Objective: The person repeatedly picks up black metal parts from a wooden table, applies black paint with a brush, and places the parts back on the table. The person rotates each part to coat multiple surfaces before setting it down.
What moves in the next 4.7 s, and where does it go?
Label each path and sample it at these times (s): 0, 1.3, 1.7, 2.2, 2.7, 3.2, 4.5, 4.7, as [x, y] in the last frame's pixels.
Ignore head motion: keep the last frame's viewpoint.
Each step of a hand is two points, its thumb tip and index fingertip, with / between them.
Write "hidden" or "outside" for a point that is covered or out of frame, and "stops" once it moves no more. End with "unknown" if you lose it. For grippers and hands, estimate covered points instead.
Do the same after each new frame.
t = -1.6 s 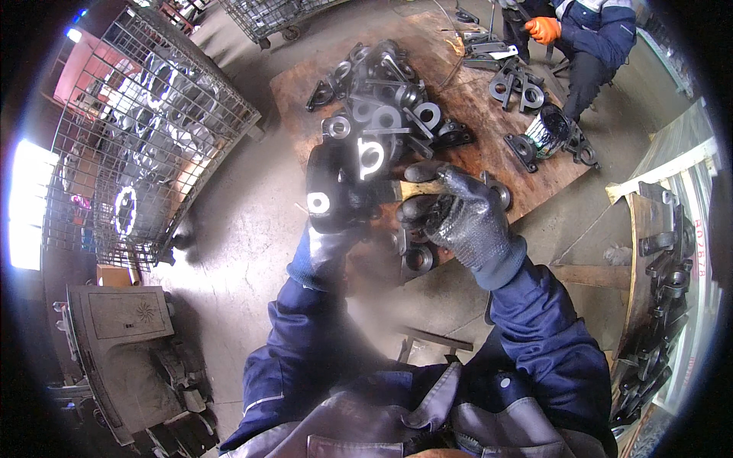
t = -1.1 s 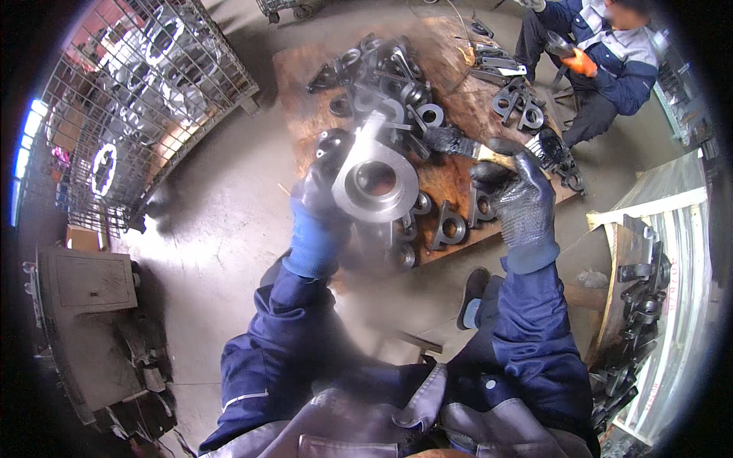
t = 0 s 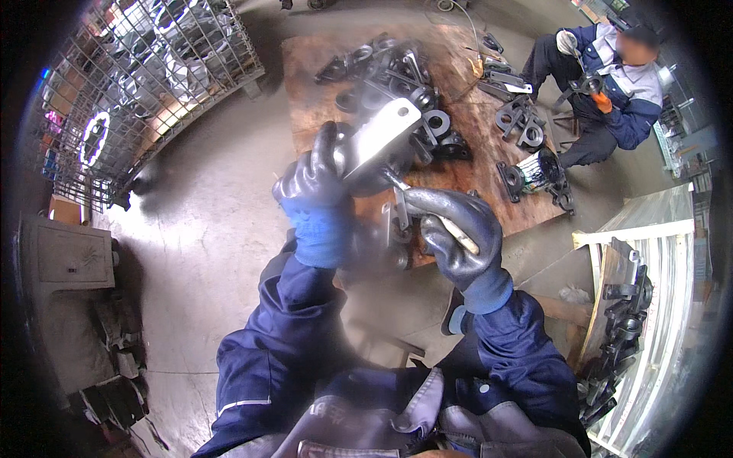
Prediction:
wooden-handled paint brush: [408, 192] [408, 199] [461, 185] [541, 173] [496, 177] [488, 159] [506, 147] [504, 136]
black metal bearing housing: [372, 149] [392, 154] [382, 165] [410, 173] [444, 177] [442, 164] [425, 174] [458, 200]
left hand: [337, 157]/[328, 124] [369, 176]/[351, 134] [353, 176]/[343, 150] [397, 201]/[394, 177] [420, 188]/[419, 157] [400, 173]/[411, 149] [405, 191]/[402, 171] [449, 228]/[437, 189]
right hand: [421, 224]/[417, 191] [417, 226]/[406, 198] [489, 224]/[476, 194] [566, 190]/[552, 171] [461, 206]/[486, 166] [445, 188]/[466, 166] [490, 159]/[490, 147] [509, 150]/[503, 140]

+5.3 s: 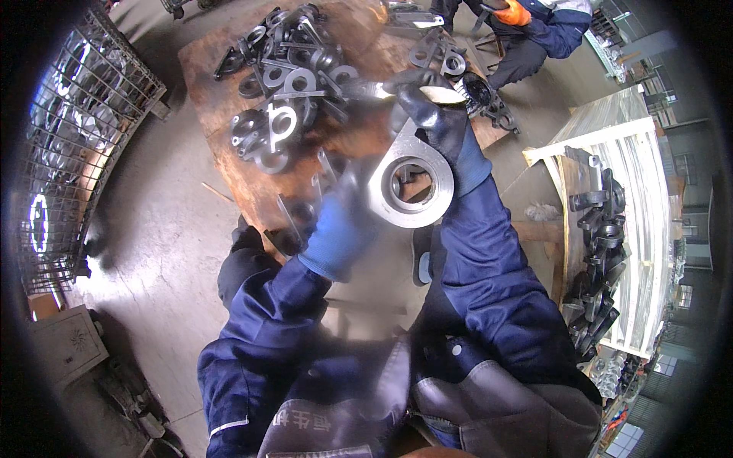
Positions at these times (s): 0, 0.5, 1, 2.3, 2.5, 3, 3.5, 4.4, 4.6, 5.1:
wooden-handled paint brush: [392, 90] [388, 101] [394, 102] [460, 93] [499, 106] [505, 104] [489, 102] [488, 100] stops
black metal bearing housing: [410, 181] [417, 193] [418, 195] [397, 193] [349, 224] [384, 192] [388, 186] stops
black metal bearing housing: [249, 127] [249, 127] [249, 127] [249, 127] [249, 127] [249, 127] [249, 127] [274, 149] [286, 151] [212, 166]
left hand: [391, 206]/[376, 155] [395, 207]/[414, 176] [426, 198]/[406, 145] [397, 233]/[397, 217] [369, 248]/[374, 241] [381, 182]/[371, 171] [278, 150]/[264, 148] [291, 151]/[294, 139] [296, 161]/[301, 148] [254, 166]/[262, 155]
right hand: [402, 95]/[389, 87] [400, 125]/[393, 100] [410, 129]/[405, 105] [463, 99]/[454, 91] [499, 106]/[493, 96] [503, 106]/[499, 98] [496, 106]/[489, 98] [480, 95]/[481, 97] stops

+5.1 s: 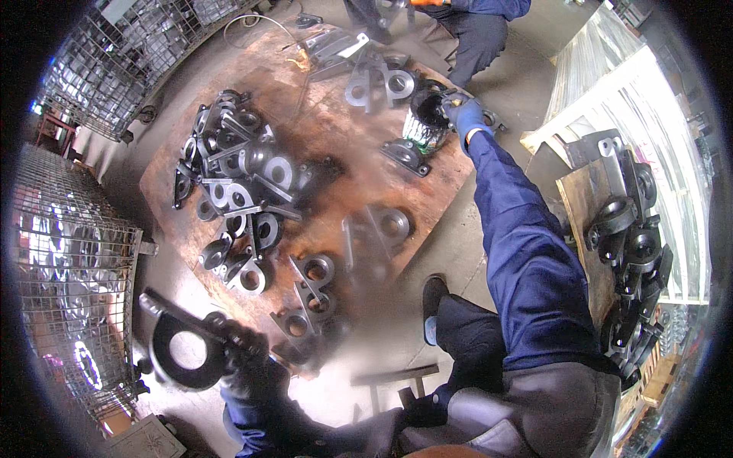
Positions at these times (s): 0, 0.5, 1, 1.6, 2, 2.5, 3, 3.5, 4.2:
wooden-handled paint brush: [451, 103] [460, 116] [464, 120] [318, 245] [227, 387] [223, 404] [225, 373] [234, 367] [216, 389]
black metal bearing housing: [187, 347] [172, 331] [187, 321] [174, 350] [181, 360] [185, 361] [184, 357] [183, 371] [179, 375]
left hand: [218, 333]/[223, 317] [201, 340]/[205, 323] [206, 333]/[212, 314] [211, 329]/[191, 305] [200, 339]/[179, 317] [207, 347]/[181, 327] [218, 362]/[200, 334] [175, 365]/[212, 345] [208, 403]/[215, 351]
right hand: [442, 103]/[445, 99] [461, 129]/[452, 124] [478, 116]/[471, 118] [371, 229]/[327, 222] [246, 392]/[235, 367] [240, 403]/[225, 385] [250, 359]/[226, 353] [257, 340]/[233, 346] [233, 388]/[221, 366]

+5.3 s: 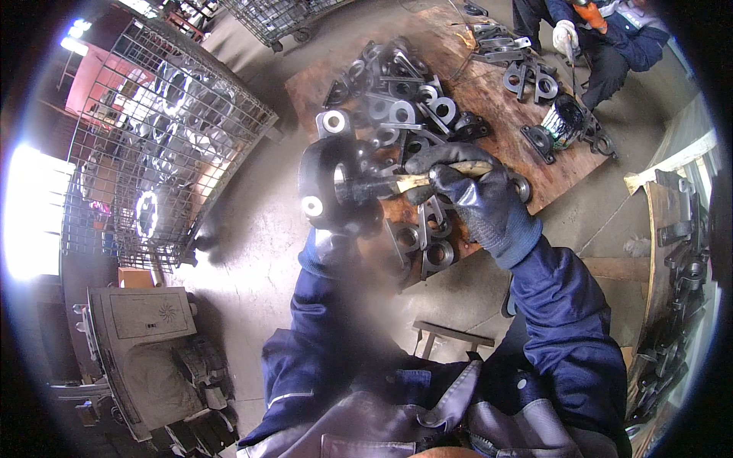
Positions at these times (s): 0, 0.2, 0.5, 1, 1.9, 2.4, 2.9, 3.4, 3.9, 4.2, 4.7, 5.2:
wooden-handled paint brush: [403, 183] [404, 186] [414, 169] [489, 120] [418, 193] [390, 198] [395, 202] [398, 202] [403, 193] [504, 125] [466, 132] [459, 123]
black metal bearing housing: [337, 181] [339, 182] [347, 183] [396, 187] [354, 171] [361, 172] [368, 171] [371, 171] [372, 180] [398, 167] [425, 172] [479, 197]
left hand: [358, 210]/[370, 190] [363, 205]/[369, 197] [359, 191]/[365, 186] [380, 189]/[358, 164] [335, 191]/[310, 163] [346, 182]/[328, 157] [362, 188]/[331, 157] [367, 193]/[330, 158] [356, 186]/[337, 164] [388, 193]/[366, 165] [410, 194]/[392, 165] [475, 231]/[458, 184]
right hand: [439, 169]/[422, 165] [431, 174]/[415, 165] [462, 156]/[431, 155] [518, 124]/[495, 121] [444, 192]/[436, 179] [399, 213]/[396, 194] [407, 218]/[392, 200] [413, 222]/[394, 206] [428, 225]/[421, 200] [527, 135]/[511, 122] [486, 138]/[479, 124] [481, 131]/[464, 124]

